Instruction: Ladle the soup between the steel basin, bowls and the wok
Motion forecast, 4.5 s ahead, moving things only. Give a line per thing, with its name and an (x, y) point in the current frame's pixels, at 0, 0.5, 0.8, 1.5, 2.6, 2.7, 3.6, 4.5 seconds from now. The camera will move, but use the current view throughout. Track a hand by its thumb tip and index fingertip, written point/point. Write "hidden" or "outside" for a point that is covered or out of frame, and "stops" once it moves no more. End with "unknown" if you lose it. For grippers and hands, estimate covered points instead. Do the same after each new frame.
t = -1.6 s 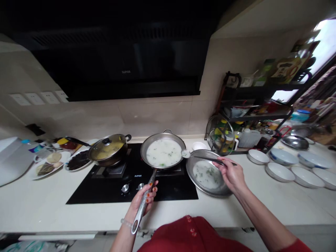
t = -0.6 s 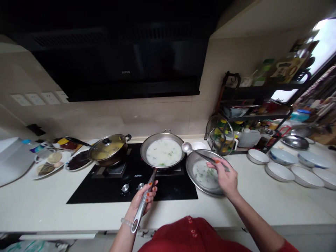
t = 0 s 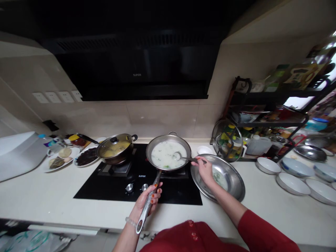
steel ladle with dark handle: (187, 159) (191, 161) (193, 160) (228, 181) (187, 161) (187, 160) (192, 159) (221, 179)
right hand: (198, 158)/(196, 158) (204, 158)/(204, 159) (210, 159)/(208, 160) (239, 190)/(236, 186) (197, 159)/(195, 159) (199, 157)/(199, 158) (206, 159)/(206, 159) (229, 198)/(226, 191)

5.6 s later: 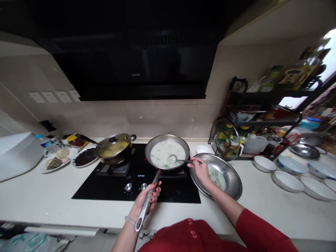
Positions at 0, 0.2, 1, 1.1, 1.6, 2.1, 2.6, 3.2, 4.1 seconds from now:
steel ladle with dark handle: (184, 161) (186, 160) (191, 159) (192, 158) (222, 171) (224, 175) (210, 162) (187, 158) (190, 159)
right hand: (193, 158)/(191, 159) (197, 157)/(196, 157) (204, 158)/(206, 158) (207, 157)/(209, 158) (237, 172)/(238, 173) (233, 197)/(228, 190) (230, 168)/(230, 168) (196, 156)/(195, 156) (203, 157)/(204, 158)

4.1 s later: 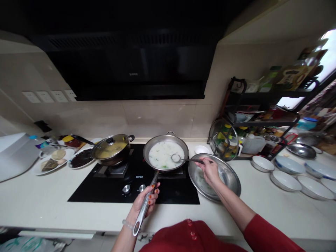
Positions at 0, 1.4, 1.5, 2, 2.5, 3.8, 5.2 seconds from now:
steel ladle with dark handle: (189, 160) (223, 173) (219, 169) (188, 156) (188, 157) (219, 170) (183, 160)
right hand: (202, 158)/(203, 159) (241, 179)/(241, 180) (236, 173)/(236, 174) (195, 157)/(193, 156) (199, 155)/(199, 156) (234, 171)/(235, 172) (191, 158)/(189, 158)

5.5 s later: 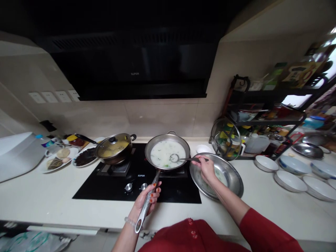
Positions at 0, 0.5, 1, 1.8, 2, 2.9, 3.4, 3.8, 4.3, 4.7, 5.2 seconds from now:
steel ladle with dark handle: (186, 159) (189, 159) (194, 159) (220, 178) (224, 173) (188, 157) (192, 157) (193, 157) (193, 158) (220, 167) (225, 177)
right hand: (198, 156)/(198, 156) (202, 157)/(203, 157) (211, 158)/(211, 159) (227, 189)/(222, 185) (234, 181)/(230, 178) (196, 156)/(194, 155) (203, 155)/(202, 155) (204, 156)/(202, 156) (208, 156)/(210, 158) (237, 169)/(238, 169) (234, 197)/(230, 191)

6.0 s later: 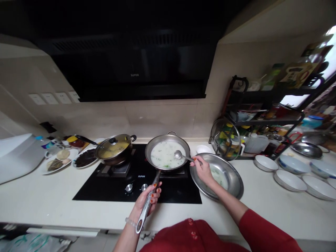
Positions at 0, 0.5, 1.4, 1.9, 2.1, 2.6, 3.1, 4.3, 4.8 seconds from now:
steel ladle with dark handle: (187, 158) (189, 159) (205, 160) (221, 178) (223, 179) (202, 157) (185, 159) (191, 160) (206, 159)
right hand: (194, 159)/(192, 159) (201, 156)/(200, 156) (223, 161)/(224, 161) (230, 186)/(225, 184) (230, 191)/(224, 188) (218, 159)/(215, 159) (195, 156)/(194, 157) (204, 157)/(204, 158) (224, 160)/(225, 161)

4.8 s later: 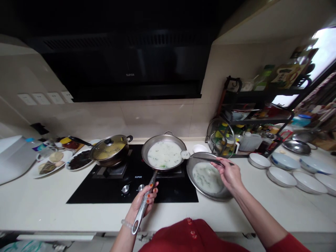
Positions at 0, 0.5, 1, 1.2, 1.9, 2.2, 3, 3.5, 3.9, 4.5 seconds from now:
steel ladle with dark handle: (202, 158) (218, 178) (202, 156) (190, 154) (187, 155) (189, 155) (188, 157) (188, 158) (193, 156) (215, 180)
right hand: (219, 159)/(220, 159) (226, 190)/(222, 186) (219, 160)/(216, 159) (199, 156)/(196, 155) (198, 153)/(197, 152) (199, 153)/(198, 153) (200, 154)/(199, 154) (200, 154)/(200, 155) (210, 155)/(211, 156) (228, 198)/(223, 193)

